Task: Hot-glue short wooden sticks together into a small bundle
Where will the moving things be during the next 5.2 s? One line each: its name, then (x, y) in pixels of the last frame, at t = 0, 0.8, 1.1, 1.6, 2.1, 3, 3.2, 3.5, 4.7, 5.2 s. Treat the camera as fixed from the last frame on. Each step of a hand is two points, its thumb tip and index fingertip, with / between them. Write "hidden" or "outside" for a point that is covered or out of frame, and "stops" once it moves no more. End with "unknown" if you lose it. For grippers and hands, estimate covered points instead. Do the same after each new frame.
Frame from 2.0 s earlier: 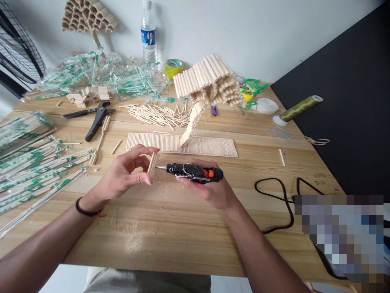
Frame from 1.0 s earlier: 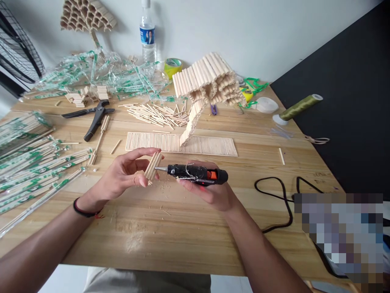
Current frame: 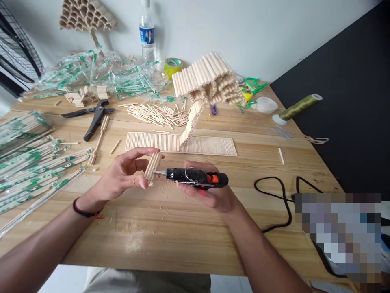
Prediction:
left hand: (147, 184)/(158, 150) (151, 183)/(158, 150) (152, 183)/(159, 150) (151, 181)/(158, 150) (151, 183)/(158, 151) (150, 179)/(157, 148) stops
right hand: (176, 188)/(183, 191) (176, 184)/(186, 190) (174, 188)/(182, 190) (170, 196)/(184, 190) (171, 192)/(189, 186) (174, 186)/(186, 184) (174, 185)/(185, 187) (175, 185)/(184, 187) (173, 187)/(180, 188) (173, 189)/(181, 189)

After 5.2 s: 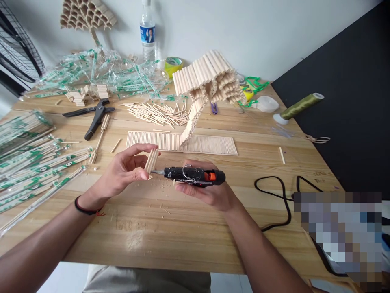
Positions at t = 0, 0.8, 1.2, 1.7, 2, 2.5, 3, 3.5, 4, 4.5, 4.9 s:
short wooden stick: (174, 182) (175, 182) (175, 182) (175, 182) (175, 182) (175, 181) (175, 179) (175, 175) (175, 173) (176, 172) (175, 176)
right hand: (173, 187)/(181, 187) (174, 185)/(180, 187) (175, 184)/(181, 187) (176, 183)/(178, 185) (176, 183)/(180, 186) (176, 182)/(179, 185) (177, 180)/(179, 184) (177, 176)/(182, 179) (177, 175)/(180, 177) (177, 174)/(183, 175) (177, 178)/(183, 180)

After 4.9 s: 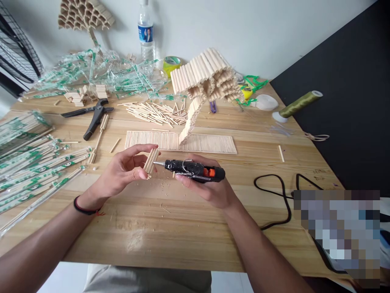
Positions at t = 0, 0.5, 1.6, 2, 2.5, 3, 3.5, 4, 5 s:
left hand: (151, 175)/(159, 148) (152, 176)/(159, 148) (150, 173)/(159, 146) (150, 175)/(158, 146) (151, 173)/(159, 147) (150, 171)/(160, 147) (150, 175)/(158, 146) (148, 169)/(158, 147) (143, 163)/(158, 149)
right hand: (176, 176)/(182, 179) (176, 176)/(180, 176) (176, 173)/(176, 170) (176, 172)/(179, 172) (175, 172)/(178, 172) (175, 174)/(176, 175) (175, 172)/(179, 173) (174, 175)/(177, 176) (173, 174)/(174, 173)

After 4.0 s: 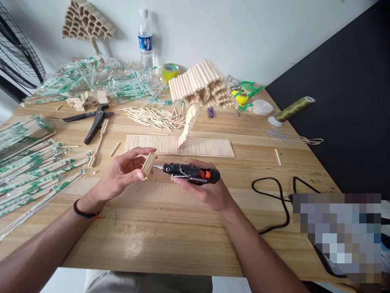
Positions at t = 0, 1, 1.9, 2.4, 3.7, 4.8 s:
left hand: (147, 173)/(157, 152) (143, 167)/(157, 153) (140, 169)/(156, 158) (142, 169)/(157, 158) (147, 174)/(159, 158) (147, 175)/(159, 156)
right hand: (172, 179)/(176, 180) (172, 177)/(173, 176) (177, 180)/(175, 182) (178, 181)/(177, 183) (178, 183)/(182, 188) (179, 179)/(184, 184)

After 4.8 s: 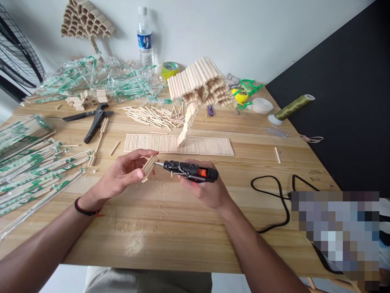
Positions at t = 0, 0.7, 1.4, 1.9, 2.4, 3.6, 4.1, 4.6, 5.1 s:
black hot glue gun: (190, 171) (189, 170) (189, 170) (189, 166) (188, 167) (198, 156) (182, 166) (178, 168) (178, 168)
small bundle of glued sticks: (149, 167) (149, 166) (149, 166) (148, 165) (148, 165) (153, 175) (150, 179) stops
short wooden stick: (172, 174) (171, 174) (171, 174) (170, 171) (170, 171) (180, 153) (164, 164) (158, 166) (160, 169)
left hand: (147, 173)/(158, 155) (147, 171)/(158, 154) (146, 171)/(158, 153) (147, 170)/(157, 153) (147, 171)/(157, 153) (154, 187)/(159, 165) (160, 170)/(162, 173) (161, 171)/(157, 178) (156, 173)/(156, 180)
right hand: (178, 177)/(183, 182) (176, 176)/(182, 180) (173, 176)/(177, 179) (167, 176)/(167, 167) (168, 176)/(167, 167) (182, 160)/(184, 170) (169, 172)/(174, 182) (166, 175)/(172, 182) (168, 173)/(179, 181)

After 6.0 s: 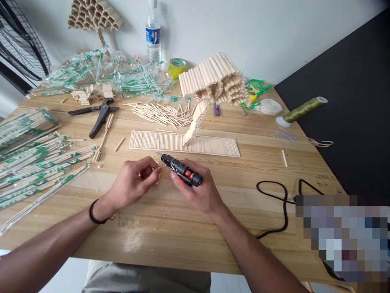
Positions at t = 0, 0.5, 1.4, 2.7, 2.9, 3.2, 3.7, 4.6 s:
left hand: (161, 169)/(154, 179) (161, 169)/(155, 179) (161, 168)/(153, 179) (158, 165)/(156, 171) (158, 165)/(157, 169) (158, 166)/(160, 170) (157, 165)/(155, 169) (158, 166)/(155, 173)

